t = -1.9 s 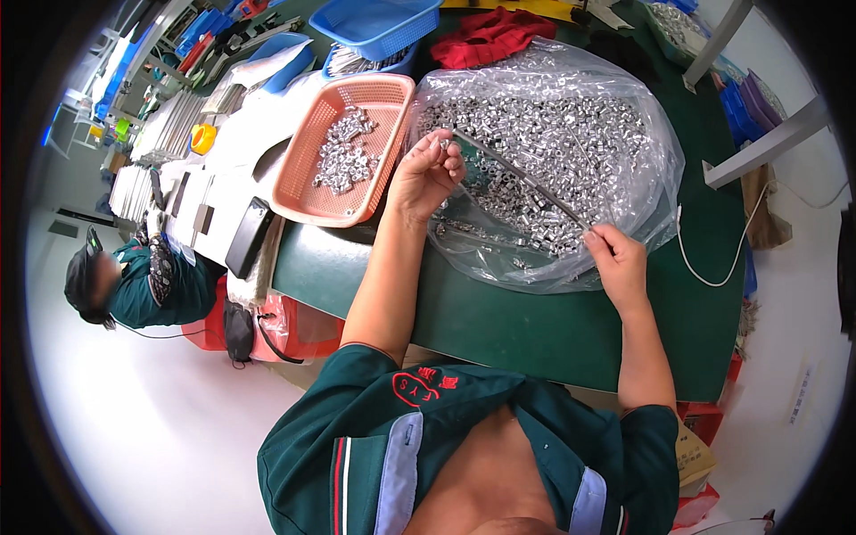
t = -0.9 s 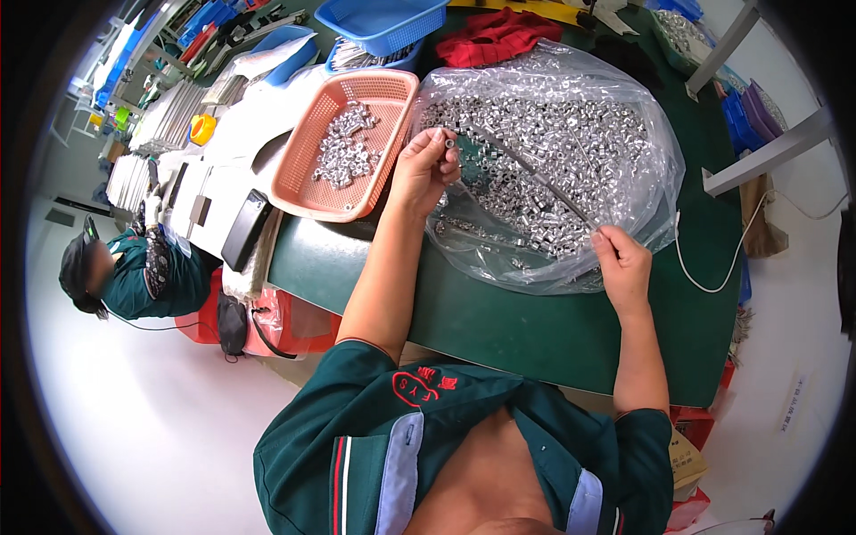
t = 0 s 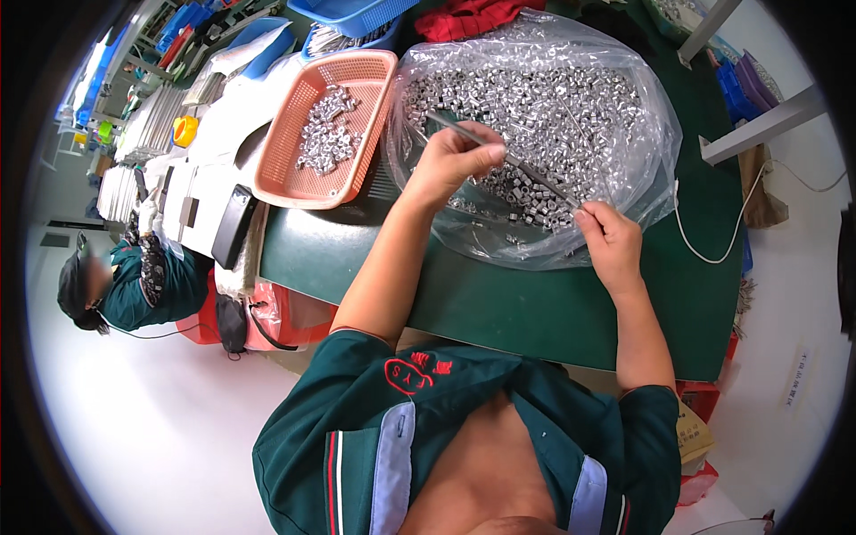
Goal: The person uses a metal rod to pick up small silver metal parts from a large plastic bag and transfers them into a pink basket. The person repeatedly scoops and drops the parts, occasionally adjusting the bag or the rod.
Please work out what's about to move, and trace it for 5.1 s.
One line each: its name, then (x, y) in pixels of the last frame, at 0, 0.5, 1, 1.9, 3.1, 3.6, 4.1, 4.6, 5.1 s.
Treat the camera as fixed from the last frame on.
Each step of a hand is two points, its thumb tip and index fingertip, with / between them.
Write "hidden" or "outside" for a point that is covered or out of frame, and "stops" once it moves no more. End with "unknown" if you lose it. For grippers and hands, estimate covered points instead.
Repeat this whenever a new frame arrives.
thin metal rod: (508, 158) (519, 142) (521, 143) (520, 156) (517, 143) (517, 148) (512, 158) (523, 140) (517, 149)
small silver metal ring: hidden hidden hidden hidden hidden hidden hidden (479, 137) (442, 122)
left hand: (497, 152)/(497, 140) (470, 145)/(470, 131) (424, 112)/(432, 102) (430, 113)/(434, 113) (451, 137)/(450, 127) (432, 118)/(441, 113) (429, 119)/(434, 114) (472, 140)/(465, 128) (432, 119)/(442, 114)

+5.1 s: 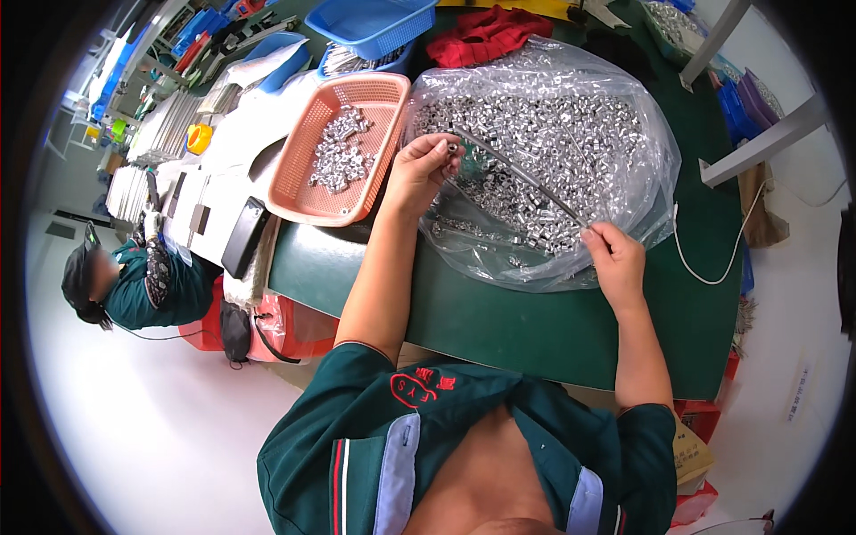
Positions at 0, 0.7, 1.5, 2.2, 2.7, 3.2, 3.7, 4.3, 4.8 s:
thin metal rod: (523, 175) (520, 183) (516, 183) (517, 181) (522, 182) (514, 172) (535, 160) (536, 156) (520, 179)
left hand: (442, 144)/(452, 139) (443, 132)/(449, 135) (441, 127)/(455, 127) (440, 116)/(459, 124) (457, 120)/(463, 137) (513, 170)/(522, 180) (467, 146)/(467, 145) (485, 168)/(484, 157) (435, 138)/(448, 139)
right hand: (587, 231)/(593, 231) (587, 233)/(595, 234) (578, 243)/(576, 257) (572, 239)/(579, 245) (578, 237)/(587, 243) (565, 245)/(565, 268) (579, 230)/(578, 255) (580, 229)/(584, 259) (574, 236)/(586, 260)

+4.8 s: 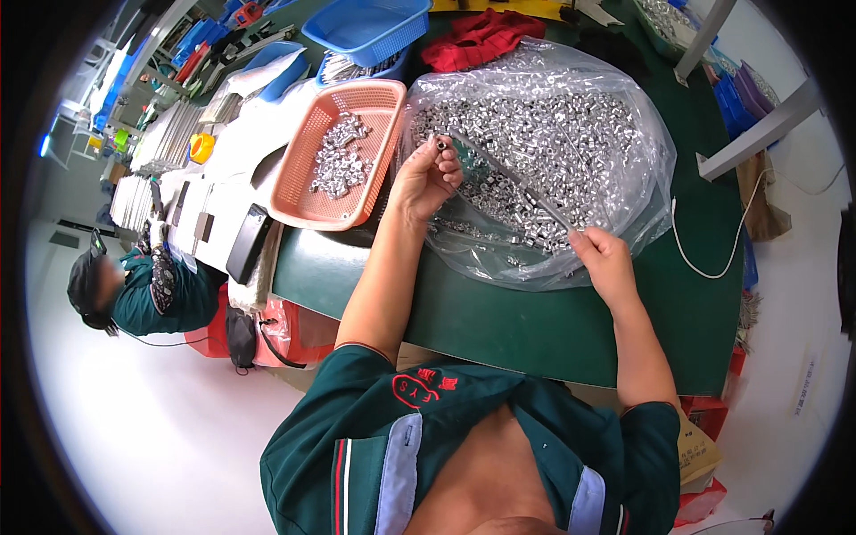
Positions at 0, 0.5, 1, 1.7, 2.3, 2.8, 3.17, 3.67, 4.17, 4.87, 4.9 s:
thin metal rod: (516, 179) (518, 189) (528, 164) (513, 182) (535, 156) (540, 166) (524, 170) (521, 178) (520, 181) (528, 164) (529, 164)
left hand: (432, 141)/(444, 142) (450, 144)/(454, 146) (483, 163)/(475, 151) (431, 139)/(444, 131) (476, 137)/(470, 132) (471, 138)/(471, 133) (449, 132)/(458, 131) (437, 135)/(450, 136) (445, 137)/(456, 138) (477, 150)/(474, 141) (479, 152)/(477, 144)
right hand: (571, 233)/(585, 257) (580, 230)/(599, 245) (581, 228)/(591, 244) (575, 233)/(588, 246) (585, 223)/(596, 240) (589, 226)/(601, 241) (583, 226)/(595, 240) (584, 231)/(594, 238) (576, 235)/(590, 246) (581, 229)/(591, 242) (581, 229)/(591, 242)

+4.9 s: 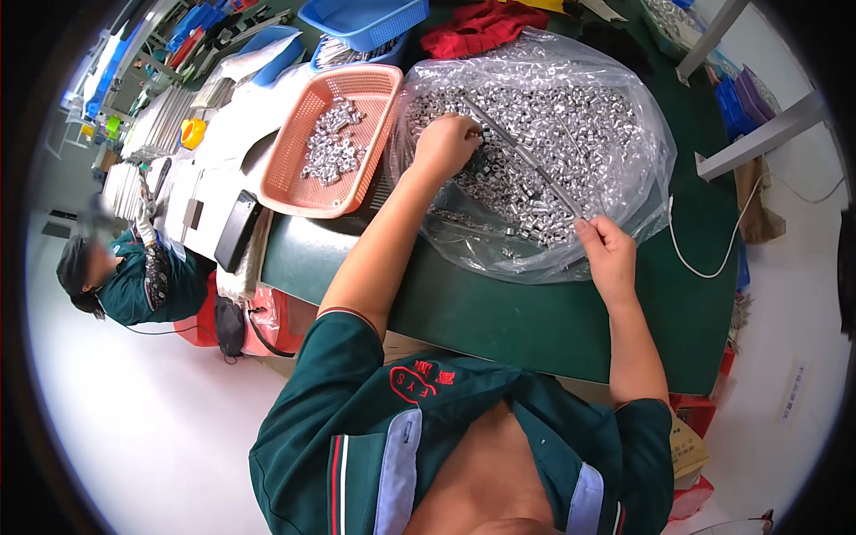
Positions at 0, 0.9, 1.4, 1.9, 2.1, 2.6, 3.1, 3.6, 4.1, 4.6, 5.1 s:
thin metal rod: (527, 155) (513, 173) (528, 168) (528, 154) (527, 153) (514, 169) (515, 169) (507, 176) (522, 157) (520, 158) (514, 166)
left hand: (476, 141)/(474, 133) (432, 133)/(440, 122) (467, 114)/(469, 122) (478, 142)/(476, 135) (474, 140)/(470, 133) (436, 119)/(447, 111) (439, 114)/(449, 115) (434, 115)/(442, 115) (509, 168)/(509, 155) (454, 138)/(443, 133) (436, 121)/(442, 122)
right hand: (578, 223)/(587, 237) (572, 227)/(586, 239) (580, 222)/(592, 235) (581, 221)/(589, 236) (580, 221)/(588, 236) (571, 225)/(582, 239) (570, 229)/(581, 244) (562, 235)/(570, 261) (572, 225)/(585, 246) stops

